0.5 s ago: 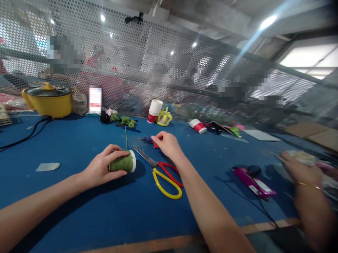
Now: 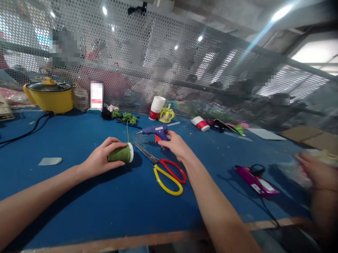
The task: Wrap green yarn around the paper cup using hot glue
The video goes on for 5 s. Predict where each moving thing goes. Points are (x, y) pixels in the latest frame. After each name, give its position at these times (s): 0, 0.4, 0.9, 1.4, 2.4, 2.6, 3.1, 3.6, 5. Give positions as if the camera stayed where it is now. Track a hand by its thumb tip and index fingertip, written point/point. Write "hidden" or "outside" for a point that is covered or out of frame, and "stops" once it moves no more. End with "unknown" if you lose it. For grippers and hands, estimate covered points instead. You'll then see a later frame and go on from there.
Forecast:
blue hot glue gun: (157, 133) (154, 141) (152, 147) stops
right hand: (158, 141)/(160, 136) (148, 151)/(150, 151) (148, 154)/(150, 158) (148, 153)/(150, 158) (147, 153)/(148, 157) (147, 154)/(149, 157) (147, 154)/(150, 158) stops

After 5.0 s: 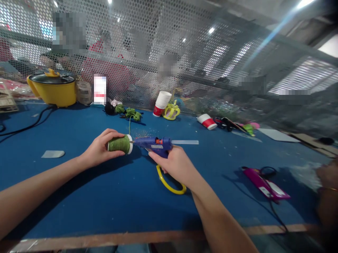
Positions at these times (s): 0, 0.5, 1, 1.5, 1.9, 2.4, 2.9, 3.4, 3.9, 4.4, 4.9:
paper cup wrapped in green yarn: (120, 144) (121, 144) (123, 149) (126, 154) (127, 156) (128, 160) (129, 159) (129, 158) (128, 153) (127, 155) (128, 157)
blue hot glue gun: (158, 144) (159, 142) (160, 128) (161, 132) (163, 136) stops
left hand: (124, 151)/(125, 137) (124, 152)/(125, 137) (124, 157)/(129, 142) (125, 163)/(134, 151) (127, 166)/(134, 151) (128, 170)/(131, 148) (129, 173)/(133, 149) (127, 167)/(136, 151) (129, 156)/(129, 139) (130, 160)/(131, 147) (130, 164)/(131, 148)
right hand: (152, 151)/(154, 157) (151, 150)/(155, 157) (155, 131)/(156, 138) (143, 129)/(145, 140) (134, 136)/(136, 138) (140, 128)/(143, 135) (135, 134)/(138, 141) (133, 137)/(139, 142) (134, 135)/(138, 140) (134, 136)/(139, 142) (133, 137)/(137, 143)

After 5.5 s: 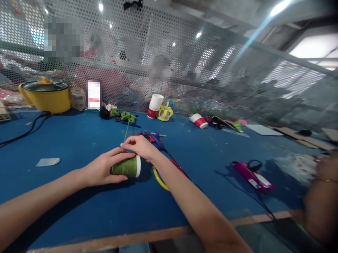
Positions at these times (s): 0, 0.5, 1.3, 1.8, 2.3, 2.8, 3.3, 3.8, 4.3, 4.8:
paper cup wrapped in green yarn: (127, 167) (123, 157) (121, 151) (121, 151) (120, 150) (119, 148) (118, 148) (120, 150) (123, 153) (121, 150)
blue hot glue gun: (153, 138) (153, 138) (155, 140) (153, 142) stops
left hand: (125, 176)/(133, 155) (124, 165)/(127, 148) (119, 157)/(127, 145) (118, 157)/(126, 145) (119, 156)/(124, 143) (120, 155)/(122, 141) (120, 156)/(122, 141) (119, 157)/(126, 144) (119, 159)/(128, 149) (119, 156)/(124, 144)
right hand: (119, 145)/(122, 149) (156, 143)/(158, 144) (149, 148)/(153, 155) (147, 150)/(153, 158) (147, 151)/(156, 161) (146, 153)/(156, 162) (147, 153)/(157, 163) (147, 152)/(154, 160) stops

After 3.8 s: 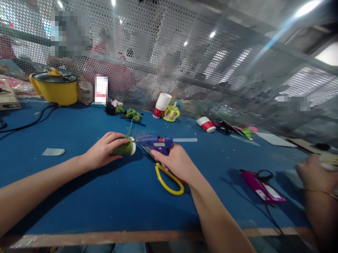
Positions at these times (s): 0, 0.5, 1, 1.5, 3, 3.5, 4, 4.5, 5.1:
paper cup wrapped in green yarn: (124, 147) (126, 150) (124, 147) (122, 145) (124, 146) (125, 148) (125, 147) (126, 148) (128, 155)
blue hot glue gun: (160, 143) (159, 142) (159, 143) (158, 145) (159, 142) (157, 140) (165, 129) (159, 136) (169, 140)
left hand: (122, 154)/(130, 141) (122, 156)/(132, 146) (123, 153)/(129, 141) (123, 152)/(128, 139) (122, 152)/(128, 140) (123, 154)/(131, 143) (122, 153)/(130, 143) (123, 154)/(131, 144) (126, 163)/(134, 147)
right hand: (151, 151)/(158, 160) (152, 149)/(157, 156) (152, 150)/(158, 158) (153, 152)/(160, 163) (153, 150)/(160, 160) (150, 147)/(155, 155) (161, 135)/(162, 138) (159, 134)/(163, 138) (136, 131)/(138, 137)

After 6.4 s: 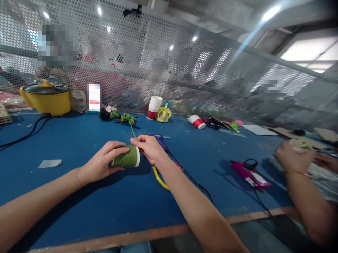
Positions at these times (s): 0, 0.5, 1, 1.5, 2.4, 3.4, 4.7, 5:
blue hot glue gun: (161, 141) (161, 141) (161, 141) (161, 141) (156, 139) (156, 145) stops
left hand: (124, 165)/(129, 150) (127, 167)/(124, 138) (126, 160)/(124, 146) (127, 166)/(126, 149) (126, 169)/(128, 151) (123, 162)/(125, 147) stops
right hand: (128, 139)/(136, 143) (131, 137)/(136, 141) (128, 139)/(133, 143) (129, 139)/(133, 142) (161, 145)/(161, 144) (149, 153)/(154, 160) (149, 155)/(155, 162) (149, 155)/(156, 163)

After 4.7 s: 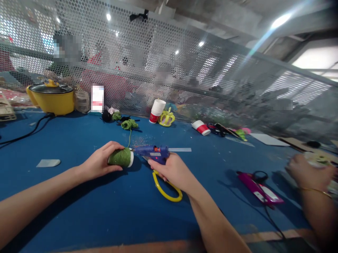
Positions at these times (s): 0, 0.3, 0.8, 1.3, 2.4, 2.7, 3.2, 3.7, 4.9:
blue hot glue gun: (155, 153) (156, 153) (156, 155) (156, 153) (156, 154) (155, 155) (155, 152) (153, 150) (156, 142)
right hand: (149, 160)/(155, 168) (149, 160)/(157, 169) (150, 163)/(155, 170) (150, 161)/(159, 171) (150, 162)/(155, 171) (150, 164)/(152, 170) (149, 160)/(156, 168) (146, 157)/(152, 164) (155, 141)/(160, 146)

